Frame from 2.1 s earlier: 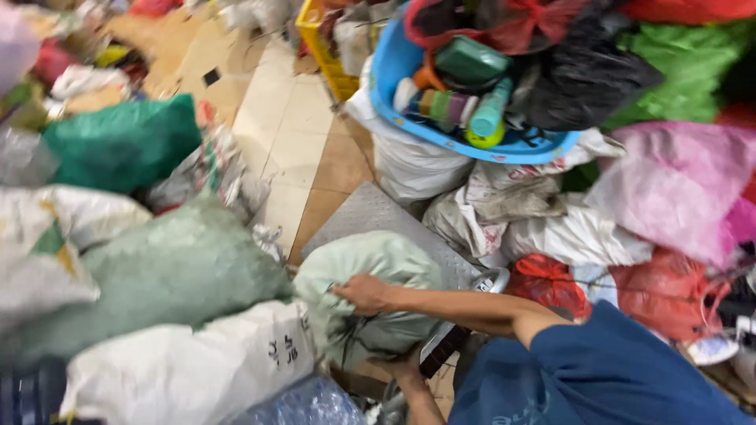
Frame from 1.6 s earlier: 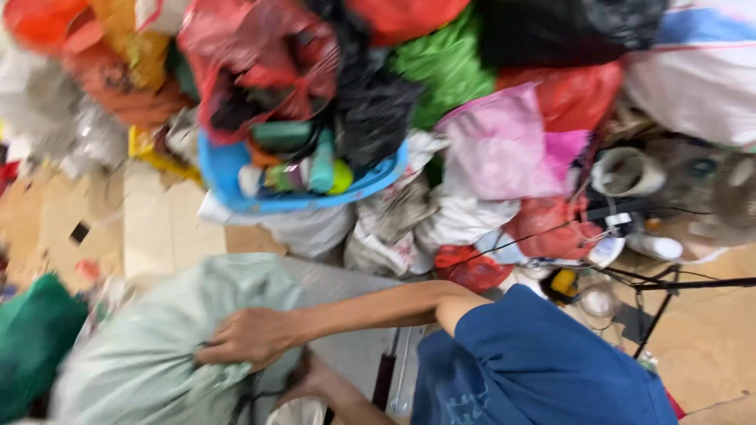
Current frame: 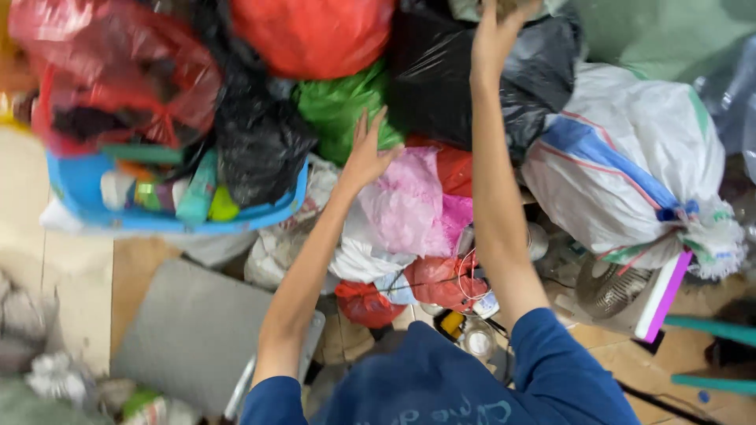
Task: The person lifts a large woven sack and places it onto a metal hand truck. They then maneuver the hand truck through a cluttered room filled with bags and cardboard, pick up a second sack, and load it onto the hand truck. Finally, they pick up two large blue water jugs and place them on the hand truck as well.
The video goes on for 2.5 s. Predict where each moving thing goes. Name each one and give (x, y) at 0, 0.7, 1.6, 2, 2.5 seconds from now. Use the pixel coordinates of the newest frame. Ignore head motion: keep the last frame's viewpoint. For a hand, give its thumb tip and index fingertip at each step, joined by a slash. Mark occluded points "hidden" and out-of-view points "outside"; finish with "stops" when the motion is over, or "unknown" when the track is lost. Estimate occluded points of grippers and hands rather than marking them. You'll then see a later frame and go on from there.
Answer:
metal platform hand truck: (195, 336) outside outside outside outside
left hand: (400, 151)/(382, 110) outside outside (158, 415)/(158, 413) (107, 388)/(104, 386)

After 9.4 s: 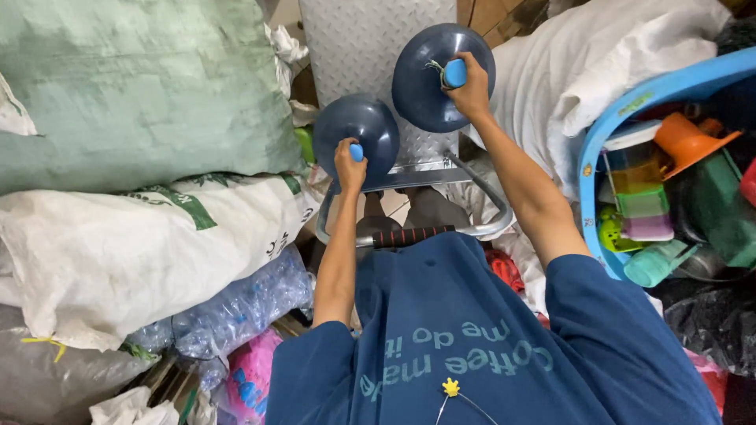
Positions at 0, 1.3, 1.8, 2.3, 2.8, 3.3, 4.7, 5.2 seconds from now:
metal platform hand truck: (378, 77) (382, 60) (393, 42) (402, 69) (395, 95) (391, 117) (370, 54) (362, 21)
large blue water jug: (356, 139) (346, 100) stops
large blue water jug with string: (443, 78) (422, 45) stops
left hand: (360, 156)/(355, 141) (328, 194)/(327, 202) (324, 166)/(323, 167) (398, 183)/(388, 175) (385, 220)/(381, 203) (366, 232)/(359, 214) (372, 202)/(369, 185) (368, 164)/(366, 149)
right hand: (441, 87)/(454, 59) (439, 182)/(458, 190) (447, 163)/(453, 165) (454, 182)/(456, 176) (442, 205)/(446, 199) (421, 225)/(427, 220) (394, 207)/(403, 200) (395, 172)/(403, 162)

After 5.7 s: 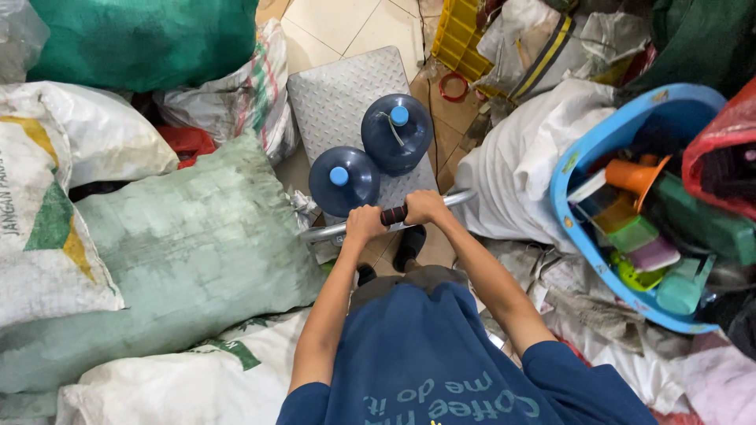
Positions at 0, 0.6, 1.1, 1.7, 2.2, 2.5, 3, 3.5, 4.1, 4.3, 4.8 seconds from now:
metal platform hand truck: (358, 136) (363, 102) (379, 86) (403, 115) (401, 125) (395, 118) (386, 111) (390, 124) (397, 146) (397, 145) (401, 120)
left hand: (383, 224)/(379, 217) (391, 176)/(383, 169) (390, 166)/(380, 161) (383, 165)/(378, 156) (385, 159)/(380, 153) (382, 151)/(377, 146) (372, 121)/(366, 114) (380, 174)/(377, 163) (393, 156)/(383, 149) stops
right hand: (409, 221)/(413, 213) (418, 167)/(420, 160) (412, 162)/(414, 154) (409, 162)/(412, 155) (409, 165)/(414, 156) (409, 156)/(415, 151) (399, 126)/(404, 121) (414, 165)/(418, 156) (414, 156)/(414, 144) (415, 155)/(416, 144) (419, 148)/(423, 136)

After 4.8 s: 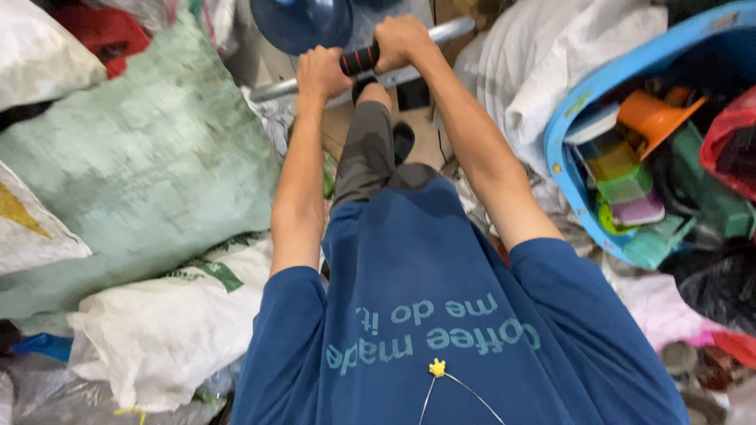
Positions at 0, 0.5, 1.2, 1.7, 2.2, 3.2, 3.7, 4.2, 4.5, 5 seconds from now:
metal platform hand truck: (360, 29) outside outside outside outside outside outside outside outside outside
left hand: (347, 78)/(339, 66) (338, 71)/(329, 60) (347, 73)/(340, 60) (367, 93)/(363, 81) (373, 57)/(364, 51) outside outside outside outside outside
right hand: (384, 72)/(390, 53) (371, 68)/(376, 51) (379, 66)/(384, 55) (400, 88)/(403, 83) (403, 55)/(407, 42) outside outside outside outside outside

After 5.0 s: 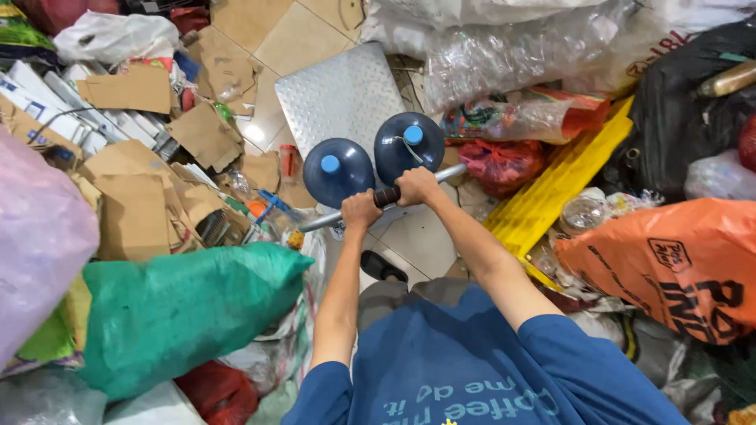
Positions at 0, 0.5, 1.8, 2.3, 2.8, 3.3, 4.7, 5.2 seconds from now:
metal platform hand truck: (352, 130) (370, 91) (358, 16) outside outside outside stops
large blue water jug: (338, 171) (338, 171) (338, 171) (338, 171) (338, 171) (296, 134) (285, 111) (290, 28)
large blue water jug with string: (409, 146) (409, 146) (409, 146) (409, 146) (409, 146) (365, 83) (473, 121) (481, 118)
left hand: (376, 204)/(371, 200) (354, 196)/(346, 189) (351, 150)/(344, 146) (318, 112)/(309, 106) (301, 76)/(296, 83) (285, 68)/(262, 54) (266, 38)/(253, 22) outside
right hand: (401, 200)/(404, 192) (379, 192)/(383, 185) (376, 143)/(377, 134) (339, 106)/(342, 98) (323, 76)/(324, 69) (357, 52)/(358, 23) (502, 1)/(524, 13) outside

